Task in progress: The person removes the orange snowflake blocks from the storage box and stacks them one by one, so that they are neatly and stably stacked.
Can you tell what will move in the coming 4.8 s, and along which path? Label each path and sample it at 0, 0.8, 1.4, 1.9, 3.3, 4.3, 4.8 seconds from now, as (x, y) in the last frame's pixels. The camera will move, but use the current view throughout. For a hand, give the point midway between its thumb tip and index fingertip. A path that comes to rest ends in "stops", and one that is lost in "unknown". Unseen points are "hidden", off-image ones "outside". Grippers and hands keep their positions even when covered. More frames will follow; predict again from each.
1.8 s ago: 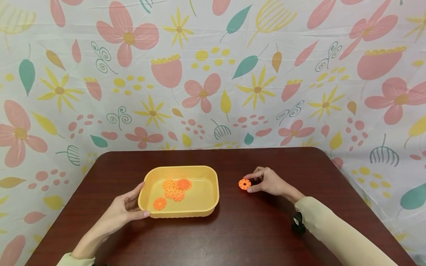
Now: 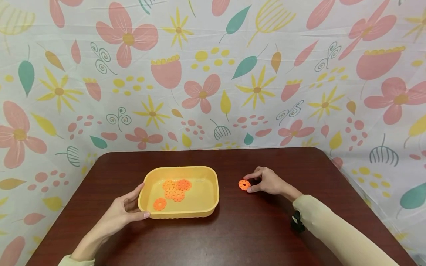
right hand: (253, 185) (251, 185) (252, 184) (252, 185) (239, 176) (196, 187) (188, 191)

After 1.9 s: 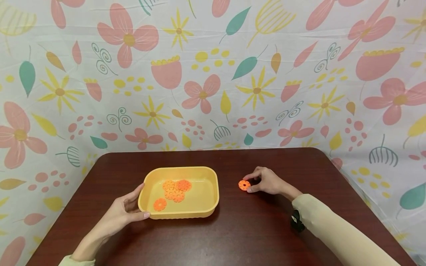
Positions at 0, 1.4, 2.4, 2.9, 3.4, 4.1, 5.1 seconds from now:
right hand: (252, 185) (239, 176) (196, 187) (188, 192) (187, 195) stops

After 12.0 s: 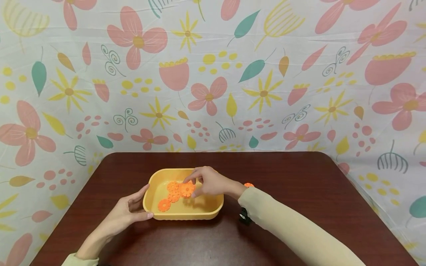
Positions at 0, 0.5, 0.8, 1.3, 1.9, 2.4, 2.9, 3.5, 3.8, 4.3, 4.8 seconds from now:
orange snowflake block: (187, 190) (204, 183) (217, 179) (243, 176) (253, 185) (251, 187) stops
right hand: (194, 191) (210, 183) (224, 180) (250, 177) (260, 186) (259, 188) stops

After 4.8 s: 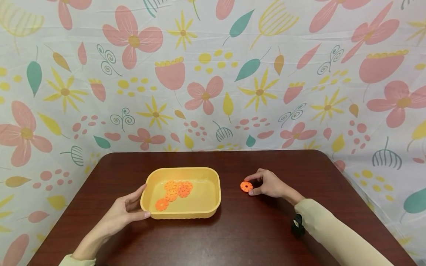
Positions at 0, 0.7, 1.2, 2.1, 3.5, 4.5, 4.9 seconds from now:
right hand: (254, 187) (253, 187) (252, 184) (218, 182) (192, 193) stops

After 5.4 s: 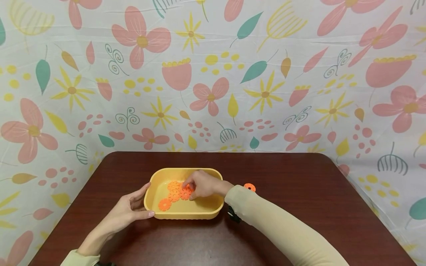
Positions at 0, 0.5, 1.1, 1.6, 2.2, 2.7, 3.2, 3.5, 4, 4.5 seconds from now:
orange snowflake block: (188, 191) (187, 192) (186, 195) (186, 195) (186, 195) (186, 196) (186, 196) (186, 195) (189, 191) (198, 188)
right hand: (193, 195) (193, 196) (193, 197) (192, 198) (192, 197) (193, 197) (193, 197) (193, 195) (197, 192) (205, 190)

